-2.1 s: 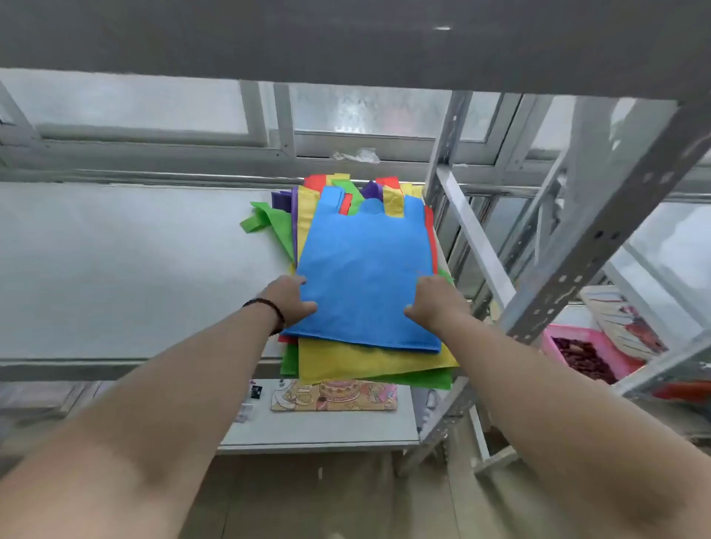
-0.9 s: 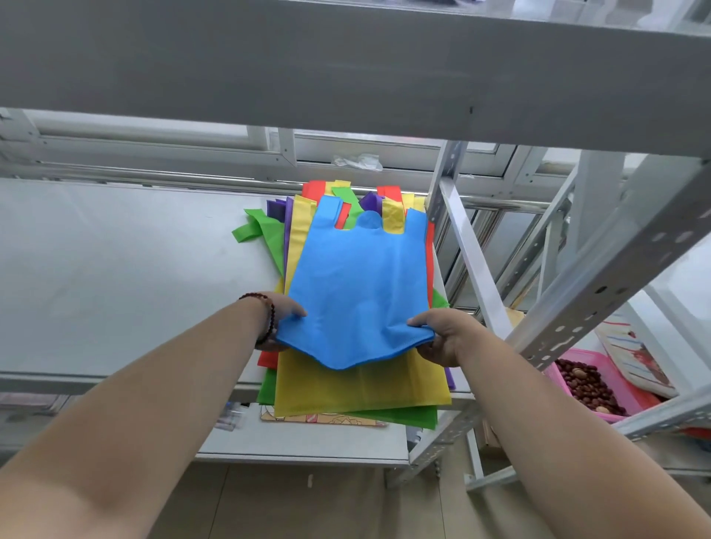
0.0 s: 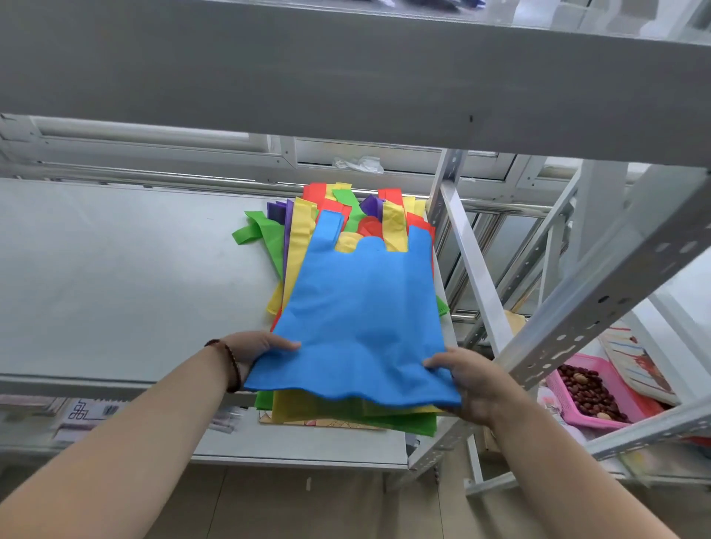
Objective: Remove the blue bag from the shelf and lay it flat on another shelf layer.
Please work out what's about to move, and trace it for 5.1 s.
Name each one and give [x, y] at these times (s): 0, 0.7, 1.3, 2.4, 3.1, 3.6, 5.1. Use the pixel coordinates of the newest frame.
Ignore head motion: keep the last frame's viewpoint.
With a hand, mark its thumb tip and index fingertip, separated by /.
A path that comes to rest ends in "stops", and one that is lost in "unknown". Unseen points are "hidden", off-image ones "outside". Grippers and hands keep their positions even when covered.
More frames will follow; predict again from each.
blue bag: [360, 317] [350, 360] [356, 330] [609, 468] outside outside outside
left hand: [300, 349]/[311, 349] [300, 372]/[303, 373] [286, 368]/[289, 362] outside outside outside outside
right hand: [420, 367]/[409, 356] [400, 322]/[395, 321] [422, 293]/[417, 274] outside unknown

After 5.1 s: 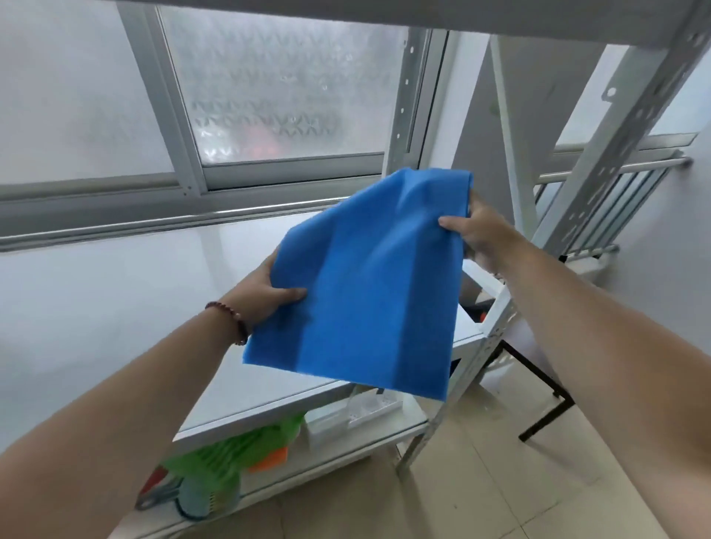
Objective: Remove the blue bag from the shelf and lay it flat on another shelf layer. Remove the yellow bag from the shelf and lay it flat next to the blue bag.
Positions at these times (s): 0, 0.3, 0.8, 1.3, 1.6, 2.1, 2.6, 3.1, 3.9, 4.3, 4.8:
blue bag: [370, 280] [359, 297] [379, 290] [377, 292] [368, 295] stops
left hand: [312, 296]/[303, 249] [318, 326]/[316, 320] [342, 308]/[330, 301] [335, 314]/[314, 311] [258, 294]/[229, 269] outside unknown
right hand: [439, 220]/[436, 187] [409, 278]/[404, 275] [428, 263]/[428, 262] [427, 263]/[428, 268] [376, 245]/[365, 229] [119, 292]/[91, 273] unknown

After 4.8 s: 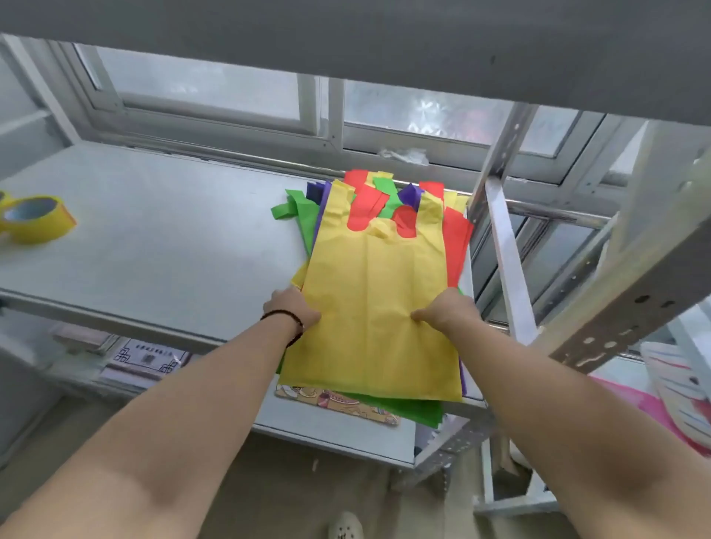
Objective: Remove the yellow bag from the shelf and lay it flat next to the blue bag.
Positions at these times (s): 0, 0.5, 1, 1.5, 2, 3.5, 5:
yellow bag: [374, 309] [375, 307] [334, 323] [296, 337] [459, 364] outside outside
left hand: [316, 312]/[298, 301] [350, 301]/[330, 300] [257, 349]/[276, 342] [229, 345]/[258, 335] [362, 372]/[371, 366] outside outside
right hand: [409, 313]/[445, 303] [417, 323]/[448, 321] [388, 313]/[402, 315] [382, 299]/[396, 276] [687, 390]/outside unknown

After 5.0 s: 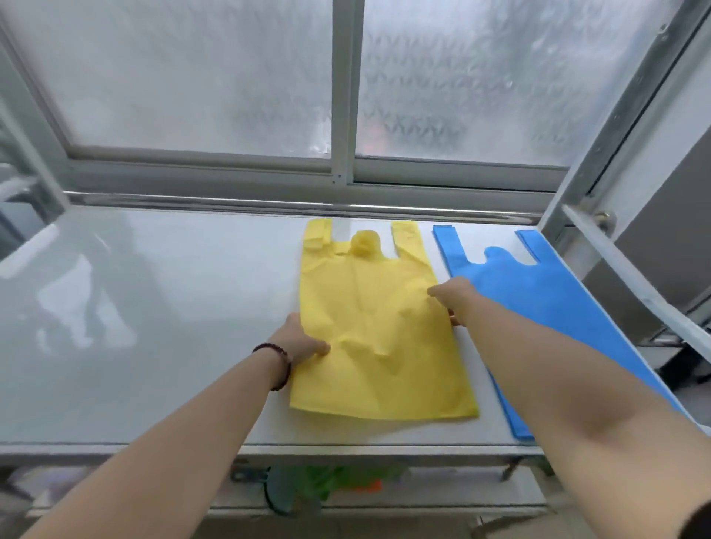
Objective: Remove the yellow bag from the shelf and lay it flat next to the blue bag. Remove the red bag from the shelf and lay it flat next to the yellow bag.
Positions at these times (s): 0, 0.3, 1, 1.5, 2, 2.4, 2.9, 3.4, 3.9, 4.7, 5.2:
yellow bag: [375, 328] [382, 336] [225, 322] stops
left hand: [332, 344]/[313, 320] [333, 358]/[306, 333] [181, 330]/[151, 310] outside unknown
right hand: [433, 295]/[435, 299] [446, 302]/[446, 302] [382, 239]/[382, 234] outside unknown

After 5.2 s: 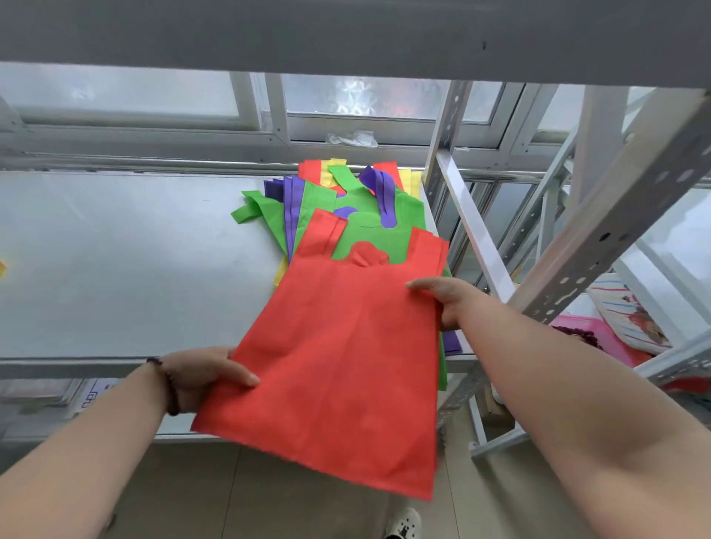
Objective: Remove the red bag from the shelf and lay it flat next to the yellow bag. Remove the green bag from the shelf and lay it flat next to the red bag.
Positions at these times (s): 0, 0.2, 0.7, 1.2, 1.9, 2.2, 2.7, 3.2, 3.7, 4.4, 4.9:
red bag: [339, 361] [332, 366] [344, 363] outside outside outside outside outside outside outside outside
left hand: [259, 397]/[285, 378] [285, 390]/[296, 383] [272, 429]/[290, 383] outside outside outside outside outside outside outside outside
right hand: [400, 291]/[401, 293] [384, 318]/[383, 318] [411, 276]/[403, 254] outside outside outside outside outside outside outside outside

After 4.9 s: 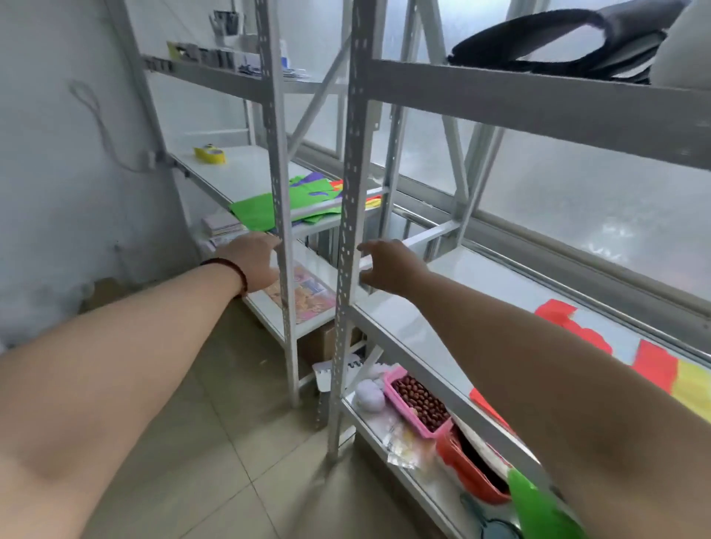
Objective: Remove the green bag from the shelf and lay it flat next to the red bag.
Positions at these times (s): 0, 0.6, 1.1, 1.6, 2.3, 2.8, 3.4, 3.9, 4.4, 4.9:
green bag: [283, 204] [283, 204] [283, 204] [283, 204] [279, 214] [280, 212] [264, 208] [263, 216] [219, 206] [176, 222]
left hand: [278, 268]/[279, 241] [86, 229]/[94, 204] [122, 207]/[130, 196] [199, 185]/[208, 181] [251, 197]/[253, 201] [258, 199]/[262, 199] [235, 194]/[239, 198] [237, 203]/[240, 205] [181, 185]/[204, 202] [138, 192]/[175, 215]
right hand: [366, 269]/[361, 249] [159, 223]/[154, 209] [177, 205]/[176, 195] [238, 190]/[243, 185] [275, 221]/[295, 224] [285, 203]/[287, 204] [289, 199]/[285, 200] [290, 195]/[286, 200] [249, 185]/[249, 180] [190, 202]/[204, 201]

